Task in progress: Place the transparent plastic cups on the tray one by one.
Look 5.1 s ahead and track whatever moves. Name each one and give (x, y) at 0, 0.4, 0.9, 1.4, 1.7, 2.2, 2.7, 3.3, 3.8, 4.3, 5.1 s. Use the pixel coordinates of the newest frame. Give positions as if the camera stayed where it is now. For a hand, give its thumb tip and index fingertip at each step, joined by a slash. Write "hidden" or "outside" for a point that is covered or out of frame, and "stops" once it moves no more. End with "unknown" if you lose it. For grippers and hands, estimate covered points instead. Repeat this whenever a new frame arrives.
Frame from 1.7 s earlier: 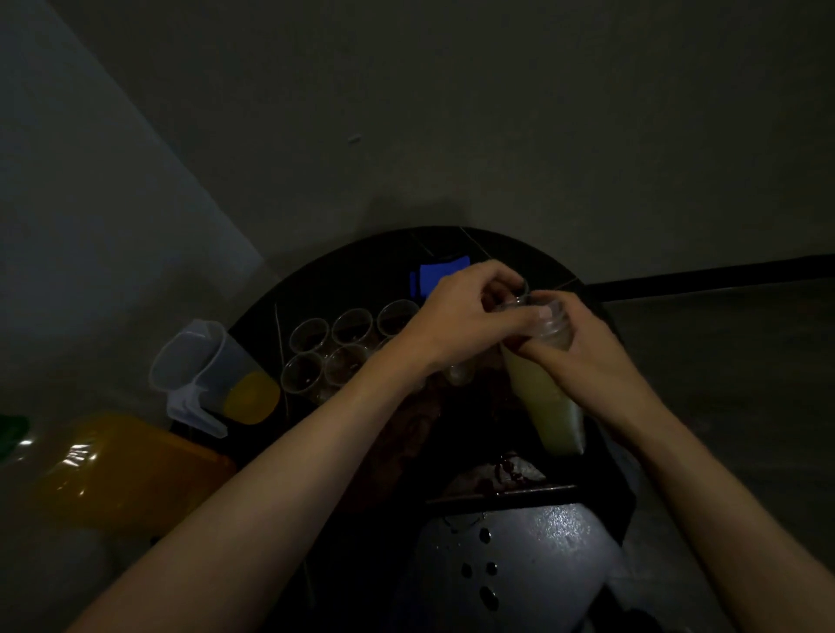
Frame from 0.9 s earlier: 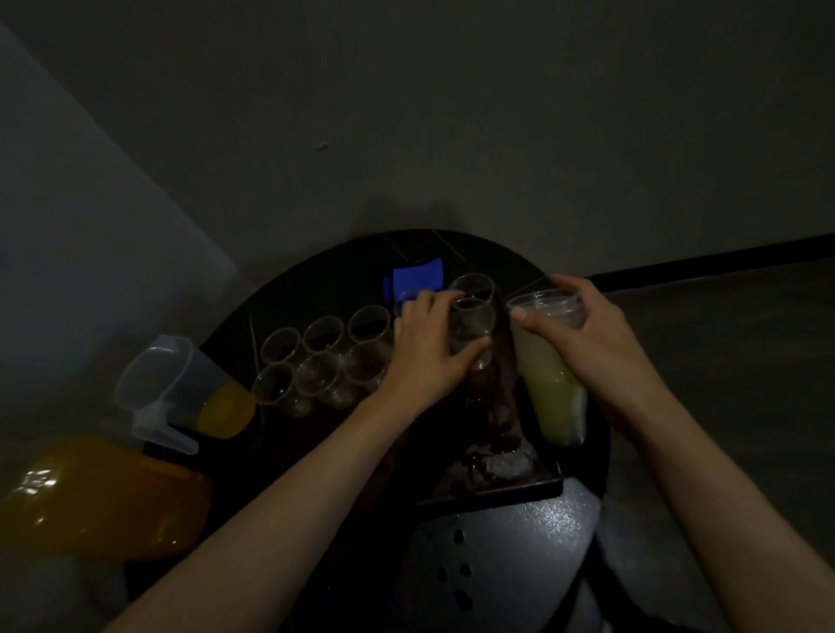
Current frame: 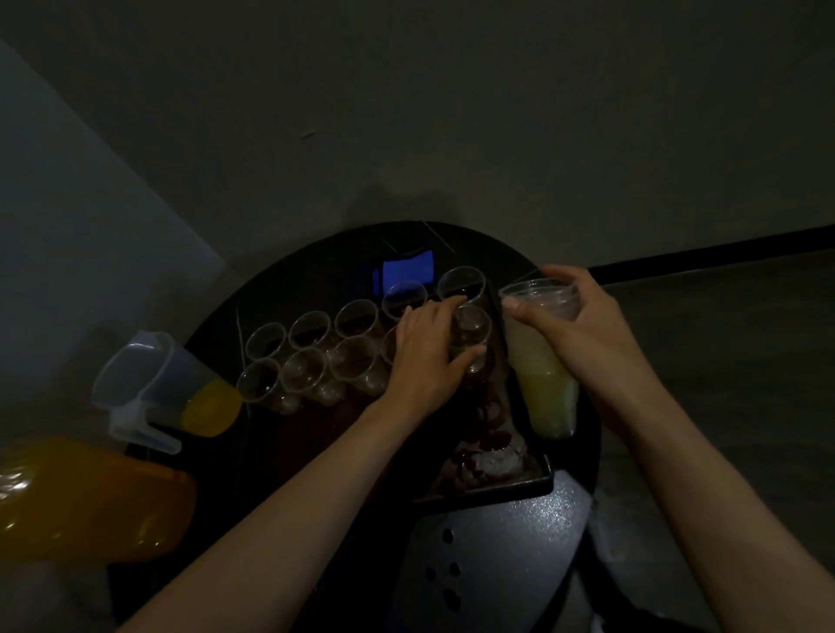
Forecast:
stack of clear plastic cups: (543, 356) (545, 358) (472, 380) (346, 413) (318, 437) (317, 445) (318, 452) (330, 443) (333, 440) (341, 436) (341, 436)
clear plastic cup: hidden hidden hidden (256, 395) (208, 425) (195, 442) (176, 439) (122, 437) (192, 468) (203, 451) (205, 450)
left hand: (482, 344)/(462, 296) (485, 347)/(463, 299) (433, 303)/(445, 304) (339, 356)/(334, 333) (301, 377)/(296, 373) (297, 400)/(292, 381) (275, 385)/(271, 380) (208, 413)/(189, 383) (258, 460)/(230, 407) (270, 445)/(242, 407) (272, 445)/(245, 407)
right hand: (507, 299)/(539, 262) (508, 301)/(539, 262) (430, 352)/(463, 304) (293, 426)/(336, 339) (267, 442)/(299, 378) (277, 458)/(285, 380) (271, 464)/(292, 390) (282, 446)/(311, 367) (288, 440)/(315, 365) (297, 437)/(323, 366) (296, 437)/(323, 363)

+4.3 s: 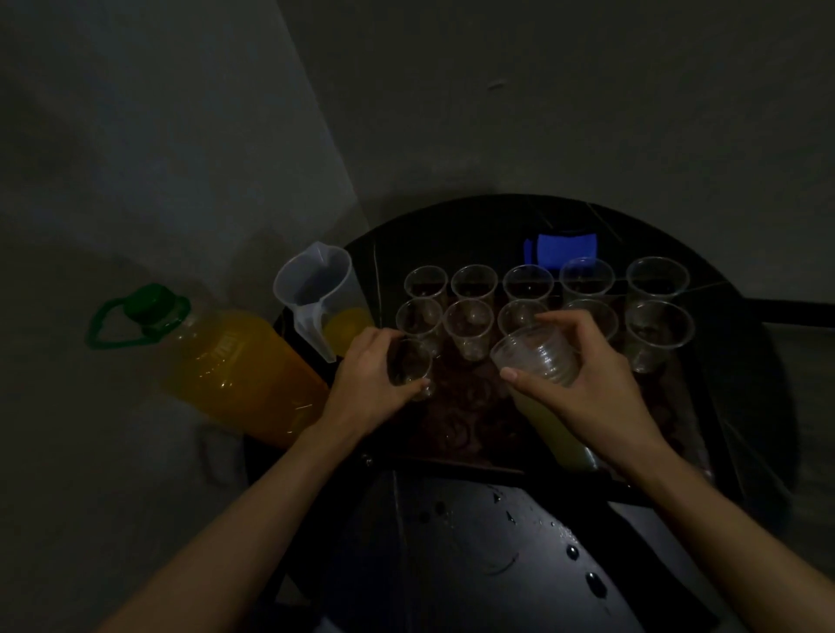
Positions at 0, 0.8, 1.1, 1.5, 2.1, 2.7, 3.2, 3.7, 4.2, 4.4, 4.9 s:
stack of clear plastic cups: (548, 393) (552, 393) (553, 394) (555, 395) (571, 395) (590, 389) stops
clear plastic cup: hidden hidden hidden (528, 355) (524, 312) (471, 348) (465, 369) (466, 368) (466, 369) (468, 369) (473, 375)
left hand: (427, 381)/(406, 338) (429, 382)/(409, 339) (435, 355)/(406, 320) (548, 344)/(536, 326) (534, 291)/(515, 267) (490, 368)/(474, 308) (485, 388)/(468, 335) (486, 385)/(465, 337) (484, 381)/(464, 334) (486, 384)/(468, 336) (508, 333)/(497, 305)
right hand: (505, 380)/(535, 319) (508, 380)/(540, 317) (509, 380)/(539, 314) (507, 391)/(545, 323) (517, 387)/(550, 325) (543, 363)/(575, 303) (551, 358)/(580, 305) (548, 361)/(577, 305) (543, 362)/(573, 308) (543, 363)/(573, 307) (550, 361)/(584, 293)

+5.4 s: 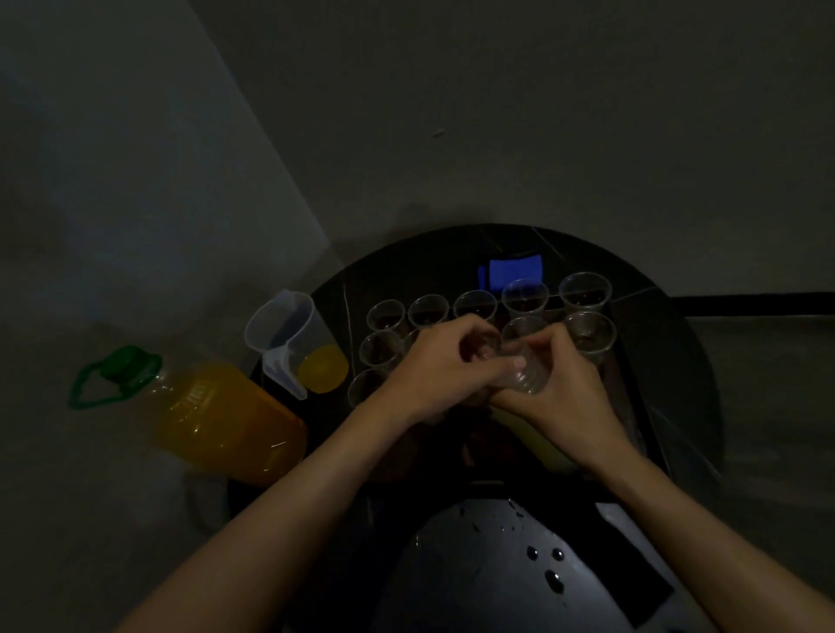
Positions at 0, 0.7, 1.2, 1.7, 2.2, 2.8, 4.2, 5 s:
stack of clear plastic cups: (532, 402) (544, 402) (579, 377) (578, 380) (576, 381) (573, 384) (633, 366) (639, 366)
clear plastic cup: (502, 364) (477, 317) (465, 372) (473, 391) (468, 392) (474, 397) stops
clear plastic cup: hidden hidden hidden hidden hidden hidden (503, 355) (534, 389)
left hand: (518, 359)/(508, 336) (473, 291)/(457, 280) (484, 386)/(469, 340) (497, 413)/(481, 356) (492, 410)/(474, 362) (497, 357)/(489, 327) (517, 364)/(492, 316) (551, 412)/(527, 357)
right hand: (481, 399)/(517, 345) (498, 384)/(530, 331) (544, 348)/(590, 309) (538, 351)/(591, 311) (536, 351)/(587, 310) (532, 357)/(575, 310) (602, 324)/(655, 293) (608, 322)/(662, 294)

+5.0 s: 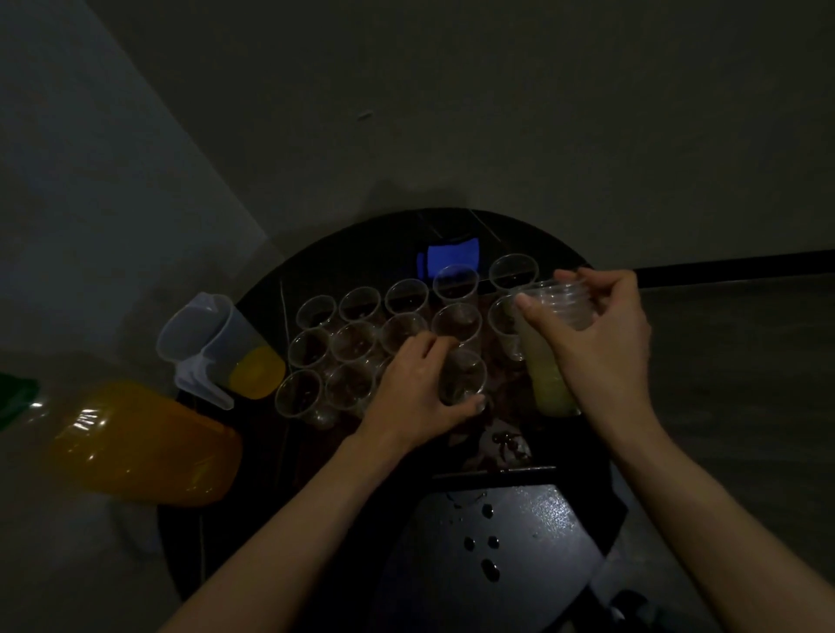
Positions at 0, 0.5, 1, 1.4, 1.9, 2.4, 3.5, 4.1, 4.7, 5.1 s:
stack of clear plastic cups: (553, 347) (555, 349) (550, 351) (548, 351) (525, 359) (547, 349) (541, 352) (583, 338) (621, 323) (609, 324)
clear plastic cup: hidden hidden hidden hidden (501, 328) (523, 317) (510, 328) (450, 283) (533, 370) (528, 370)
left hand: (482, 399)/(457, 345) (483, 393)/(457, 341) (478, 395)/(453, 343) (481, 398)/(455, 345) (491, 306)/(505, 307) (525, 298)/(519, 301) (508, 324)/(495, 319) (437, 257)/(425, 249) (554, 392)/(529, 318) (546, 392)/(521, 325)
right hand: (519, 305)/(573, 271) (518, 303)/(571, 272) (516, 304)/(570, 273) (514, 303)/(567, 274) (487, 335)/(512, 282) (507, 332)/(524, 273) (498, 368)/(512, 297) (554, 311)/(579, 265) (618, 270)/(643, 243) (604, 270)/(628, 246)

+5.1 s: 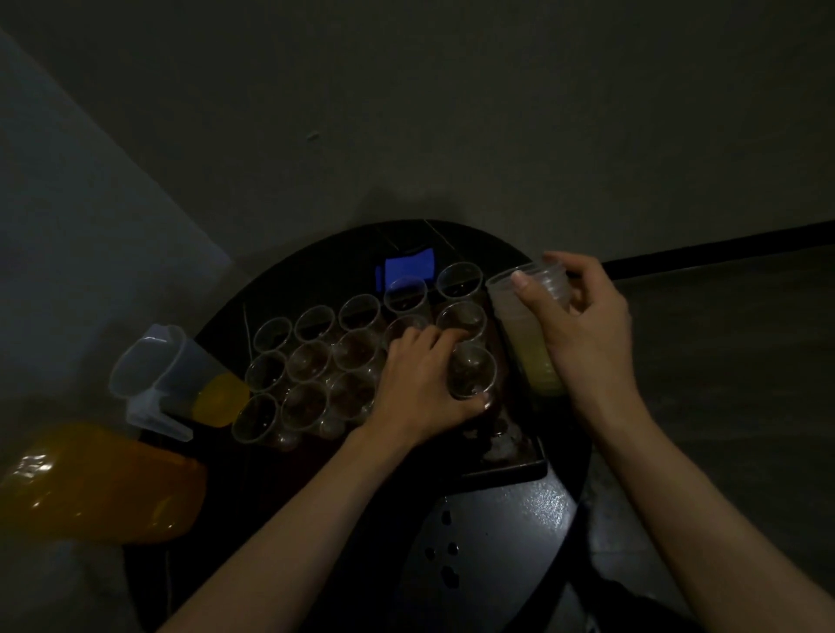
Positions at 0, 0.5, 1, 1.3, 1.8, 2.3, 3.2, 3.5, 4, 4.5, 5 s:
stack of clear plastic cups: (532, 328) (530, 327) (480, 357) (407, 387) (310, 435) (287, 447) (309, 436) (311, 432) (319, 428) (324, 426) (320, 432)
clear plastic cup: hidden hidden hidden hidden (276, 417) (252, 432) (226, 470) (243, 474) (247, 473) (246, 475) (230, 492)
left hand: (489, 397)/(465, 332) (490, 398)/(463, 336) (430, 316)/(442, 303) (387, 344)/(394, 314) (280, 416)/(291, 393) (255, 425)/(265, 419) (248, 483)/(207, 424) (269, 482)/(214, 426) (275, 485)/(233, 430) (272, 491)/(231, 427) (216, 442)/(225, 415)
right hand: (519, 276)/(545, 251) (516, 273)/(541, 250) (469, 302)/(466, 285) (388, 336)/(371, 322) (275, 453)/(284, 379) (249, 475)/(263, 405) (264, 455)/(293, 364) (273, 443)/(293, 361) (280, 440)/(305, 354) (283, 437)/(310, 353) (279, 444)/(306, 353)

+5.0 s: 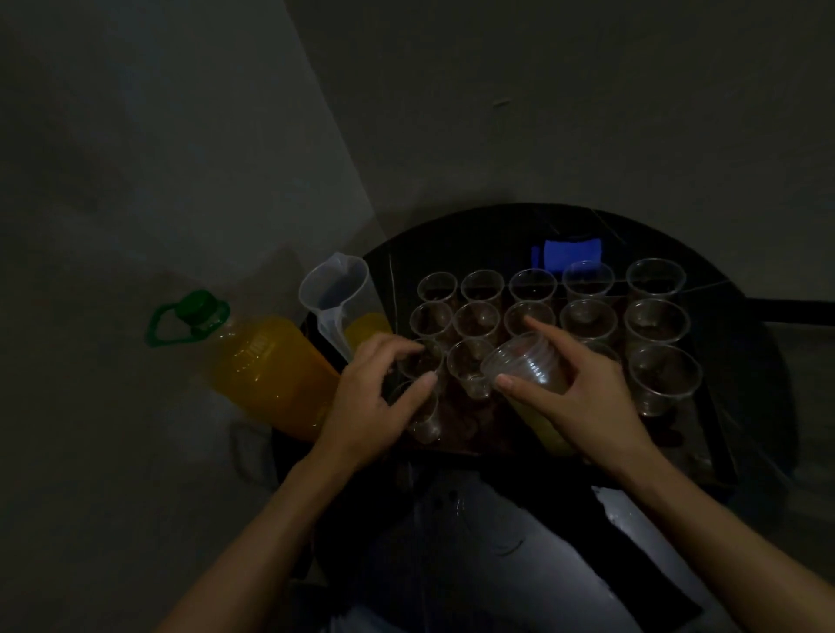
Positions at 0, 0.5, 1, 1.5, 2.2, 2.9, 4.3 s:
stack of clear plastic cups: (535, 389) (548, 389) (547, 393) (581, 372) (591, 370) (590, 371) (598, 382)
clear plastic cup: hidden (521, 366) (512, 364) (464, 372) (475, 410) (472, 414) (487, 424)
left hand: (431, 371)/(424, 349) (552, 367)/(527, 345) (528, 347)/(506, 347) (481, 377)/(448, 340) (499, 435)/(467, 367) (499, 442)/(465, 372) (589, 346)/(565, 322)
right hand: (505, 388)/(523, 312) (516, 400)/(533, 334) (508, 406)/(527, 344) (548, 366)/(570, 300) (553, 367)/(577, 304) (556, 368)/(576, 305) (557, 392)/(577, 304)

